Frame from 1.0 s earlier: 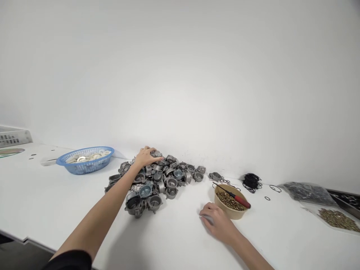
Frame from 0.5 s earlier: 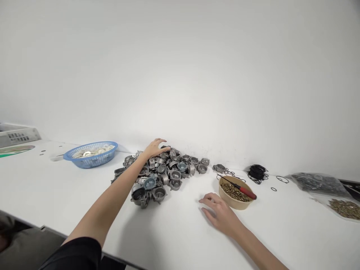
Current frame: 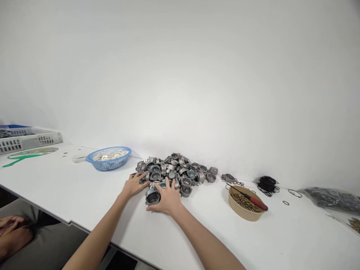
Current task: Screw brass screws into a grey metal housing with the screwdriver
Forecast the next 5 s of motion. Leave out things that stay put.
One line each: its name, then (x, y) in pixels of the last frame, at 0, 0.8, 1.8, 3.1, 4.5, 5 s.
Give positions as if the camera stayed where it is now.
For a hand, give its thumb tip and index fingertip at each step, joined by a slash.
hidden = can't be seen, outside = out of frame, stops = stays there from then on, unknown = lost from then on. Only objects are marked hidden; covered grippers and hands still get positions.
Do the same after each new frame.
bunch of grey metal housings: (153, 196) (157, 202) (160, 201) (190, 152) (198, 162) (198, 162)
grey metal housing: hidden hidden hidden (147, 182) (141, 167) (186, 150)
left hand: (149, 181)/(147, 173) (153, 183)/(151, 175) (150, 183)/(149, 178) (149, 182)/(149, 179) (141, 169)/(136, 168) (191, 153)/(190, 149)
right hand: (147, 212)/(155, 182) (154, 218)/(160, 192) (160, 214)/(161, 192) (190, 158)/(189, 150) (196, 194)/(196, 181) (203, 193)/(199, 182)

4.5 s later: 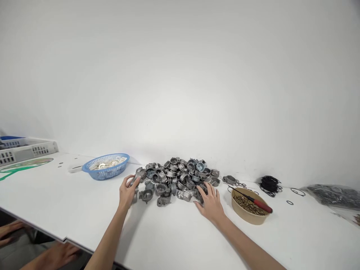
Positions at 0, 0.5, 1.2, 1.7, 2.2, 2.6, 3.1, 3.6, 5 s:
grey metal housing: (139, 175) (186, 154) (183, 157) hidden hidden hidden hidden hidden hidden
grey metal housing: (201, 193) (205, 191) (197, 160) (187, 155) stops
bunch of grey metal housings: (163, 196) (163, 196) (163, 196) (167, 198) (167, 196) (164, 193) (164, 156) (167, 157) (165, 159)
grey metal housing: (229, 180) (229, 180) (229, 180) (229, 180) (229, 180) (229, 180) (229, 180) (229, 180) (212, 171)
left hand: (139, 177)/(135, 176) (191, 157)/(190, 153) (169, 177)/(166, 172) (172, 204)/(165, 184) (169, 202)/(165, 191) (167, 198)/(163, 187) (169, 160)/(161, 152) (169, 158)/(164, 155) (186, 208)/(184, 212)
right hand: (198, 200)/(198, 186) (205, 198)/(200, 187) (193, 161)/(193, 153) (187, 158)/(185, 154) (178, 204)/(179, 190) (185, 197)/(181, 191) (186, 195)/(183, 188) (187, 193)/(182, 186) (211, 169)/(212, 166)

